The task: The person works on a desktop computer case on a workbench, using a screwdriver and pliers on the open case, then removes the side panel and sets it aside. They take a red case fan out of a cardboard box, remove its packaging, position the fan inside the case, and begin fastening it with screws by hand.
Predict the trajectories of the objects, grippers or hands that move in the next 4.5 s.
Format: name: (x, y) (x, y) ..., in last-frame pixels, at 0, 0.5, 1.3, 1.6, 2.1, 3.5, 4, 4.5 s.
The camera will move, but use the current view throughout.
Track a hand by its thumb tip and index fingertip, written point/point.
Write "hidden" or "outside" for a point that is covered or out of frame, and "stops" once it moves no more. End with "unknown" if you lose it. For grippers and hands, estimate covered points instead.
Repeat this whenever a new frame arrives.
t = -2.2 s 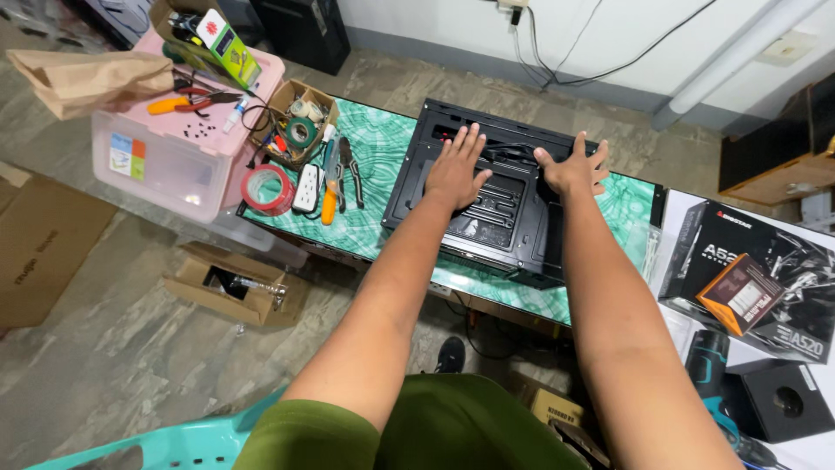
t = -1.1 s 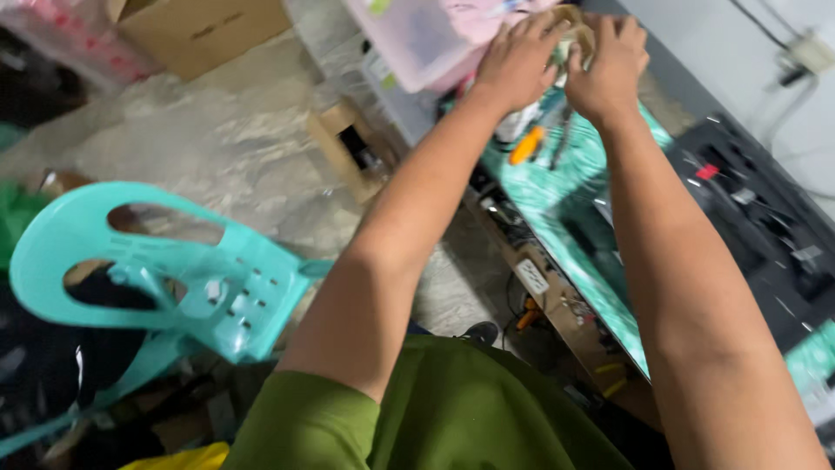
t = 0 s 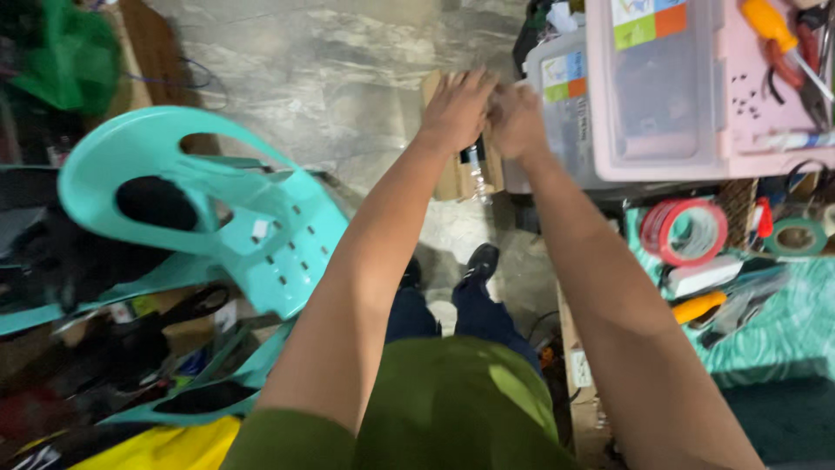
black case side panel: hidden hidden (472, 128) (457, 134) (477, 108) outside outside outside
narrow open cardboard box: (463, 150) (460, 127) (465, 133) (463, 137) (459, 140) hidden (465, 152) (465, 152)
small clear plastic packet: (478, 175) (471, 153) (468, 158) (459, 174) hidden hidden hidden hidden
left hand: (482, 113)/(492, 71) (460, 146)/(473, 126) (441, 172)/(446, 169) (436, 179)/(439, 178) (447, 186)/(448, 172) outside outside outside
right hand: (490, 109)/(490, 83) (474, 161)/(468, 140) (472, 154)/(486, 151) (469, 154)/(474, 156) (512, 106)/(522, 97) outside outside outside

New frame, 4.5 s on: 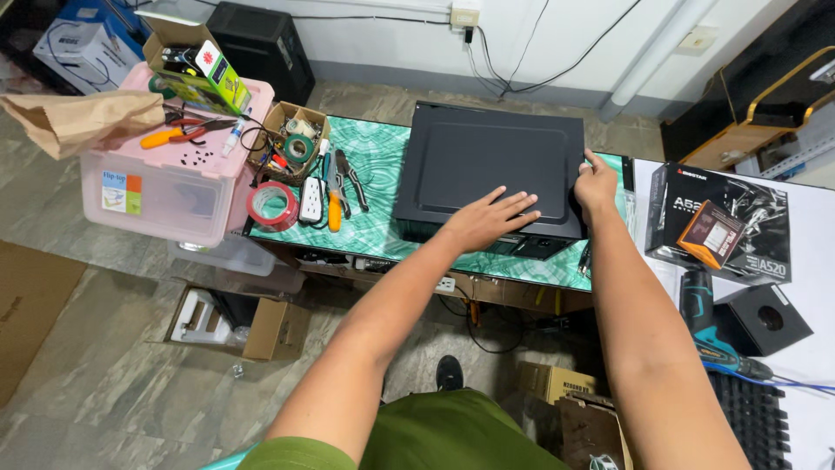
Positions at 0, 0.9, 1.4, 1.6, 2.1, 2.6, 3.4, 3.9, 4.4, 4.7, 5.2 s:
black case side panel: (493, 170) (490, 175) (488, 183) (490, 185) (489, 191) stops
left hand: (509, 230)/(540, 211) (446, 132)/(418, 113) (442, 130)/(406, 112) (442, 120)/(411, 102) (440, 130)/(404, 106) (425, 132)/(403, 116) (424, 134)/(408, 115) (427, 130)/(413, 107) (424, 132)/(413, 113) stops
right hand: (580, 155)/(583, 138) (550, 137)/(567, 131) (563, 135)/(582, 131) (568, 131)/(584, 130) (564, 134)/(582, 136) (558, 141)/(571, 140) (563, 143)/(569, 138) stops

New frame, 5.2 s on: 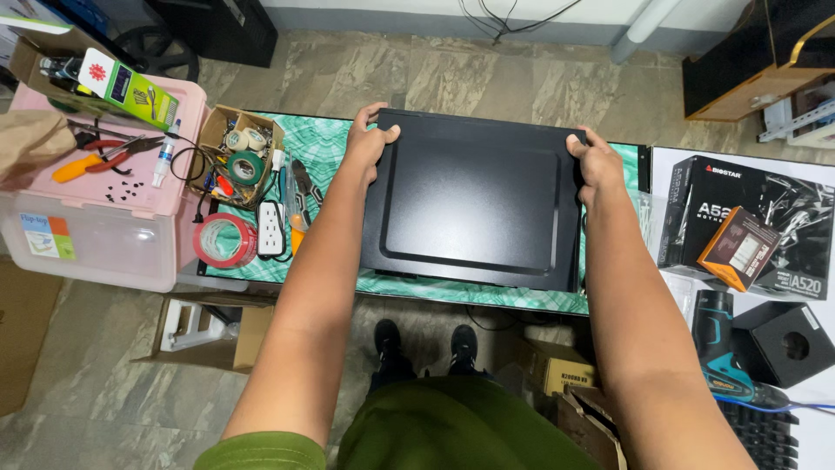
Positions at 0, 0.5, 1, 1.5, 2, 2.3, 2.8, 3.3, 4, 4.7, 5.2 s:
left hand: (398, 130)/(386, 105) (397, 124)/(386, 104) (399, 117)/(382, 87) (397, 116)/(384, 93) (383, 142)/(377, 122) (384, 160)/(376, 139) (381, 187)/(370, 171) (412, 181)/(395, 147) (197, 181)/(168, 147) (160, 170)/(129, 139) (421, 161)/(427, 124)
right hand: (569, 136)/(578, 123) (565, 135)/(573, 122) (563, 126)/(582, 117) (567, 158)/(565, 146) (571, 145)/(572, 143) (572, 145)/(561, 153) (503, 159)/(525, 125) (439, 159)/(461, 125) (208, 150)/(220, 147) (186, 143)/(195, 140) (444, 150)/(466, 126)

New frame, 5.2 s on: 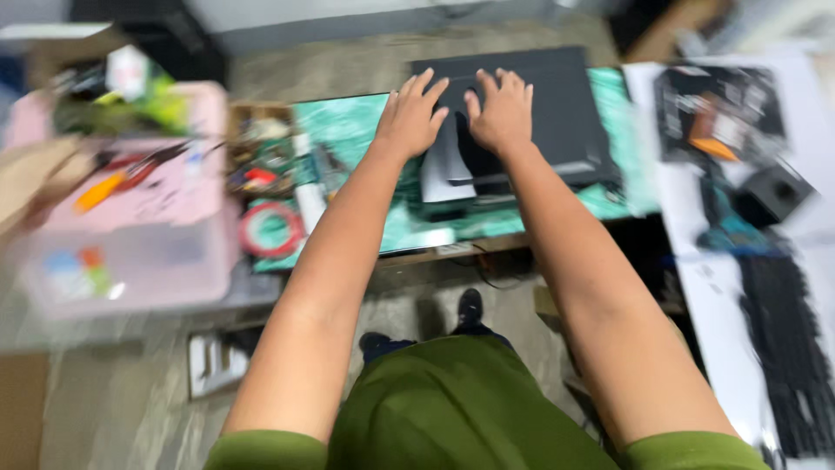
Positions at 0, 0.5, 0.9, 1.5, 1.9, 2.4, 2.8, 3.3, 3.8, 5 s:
small black screw: hidden hidden (704, 273) (704, 273) (700, 272) (729, 243) (758, 216) (674, 155) (592, 190) (593, 184)
left hand: (444, 111)/(444, 76) (556, 154)/(565, 128) (640, 206)/(663, 187) (661, 220)/(683, 205) (658, 215)/(678, 200) (647, 212)/(665, 197) (687, 183)/(677, 187) (618, 95)/(601, 123) (581, 166)/(553, 154) (580, 163)/(551, 155)
right hand: (466, 94)/(480, 69) (587, 150)/(605, 134) (693, 281)/(702, 265) (692, 284)/(691, 281) (680, 273)/(682, 273) (675, 267)/(677, 267) (734, 223)/(743, 220) (648, 154)/(657, 158) (577, 196)/(582, 191) (578, 182)/(572, 193)

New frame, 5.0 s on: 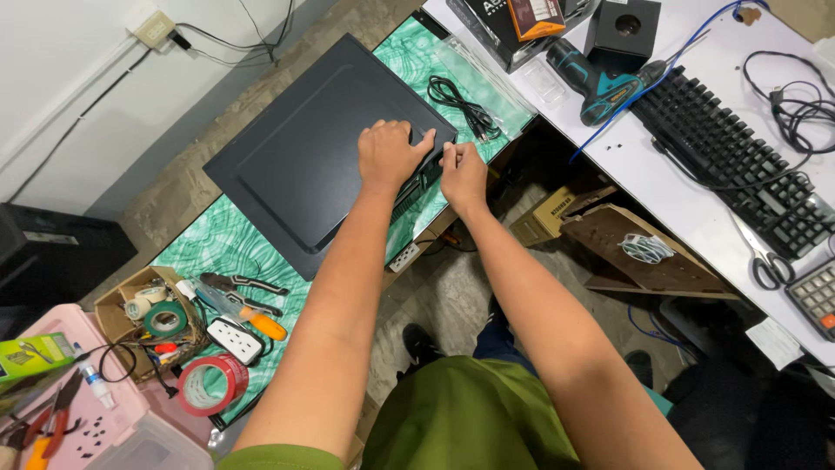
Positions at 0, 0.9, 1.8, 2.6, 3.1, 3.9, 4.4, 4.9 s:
small black screw: hidden hidden hidden hidden hidden hidden (345, 143) (370, 197)
left hand: (431, 133)/(404, 141) (434, 133)/(408, 142) (434, 134)/(406, 144) (433, 133)/(405, 141) (433, 133)/(406, 142) (409, 120)/(403, 133) (331, 115)/(356, 121) (332, 199)/(330, 170)
right hand: (447, 145)/(451, 156) (458, 140)/(446, 158) (462, 140)/(444, 165) (451, 147)/(444, 155) (452, 146)/(442, 167) (441, 136)/(437, 151) (345, 148)/(342, 137) (368, 204)/(371, 197)

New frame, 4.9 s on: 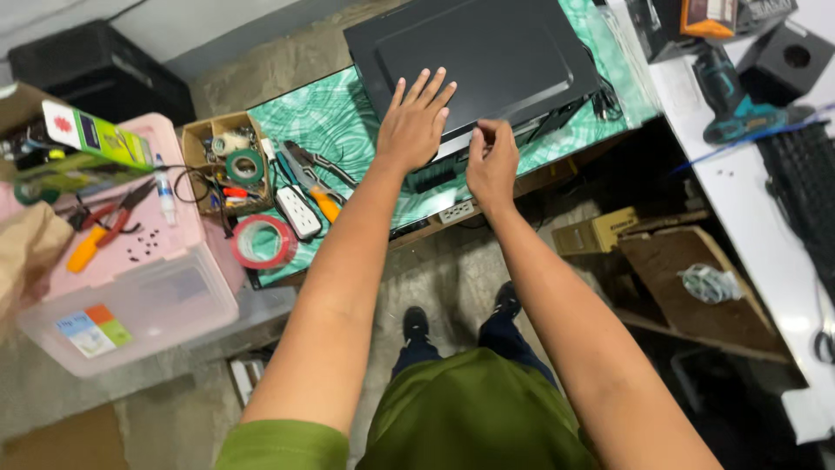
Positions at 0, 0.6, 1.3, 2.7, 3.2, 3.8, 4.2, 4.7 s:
small black screw: (478, 127) (429, 175) (428, 169) stops
right hand: (476, 131)/(482, 126) (428, 175)/(436, 175) (426, 170)/(433, 172) (434, 164)/(420, 173) stops

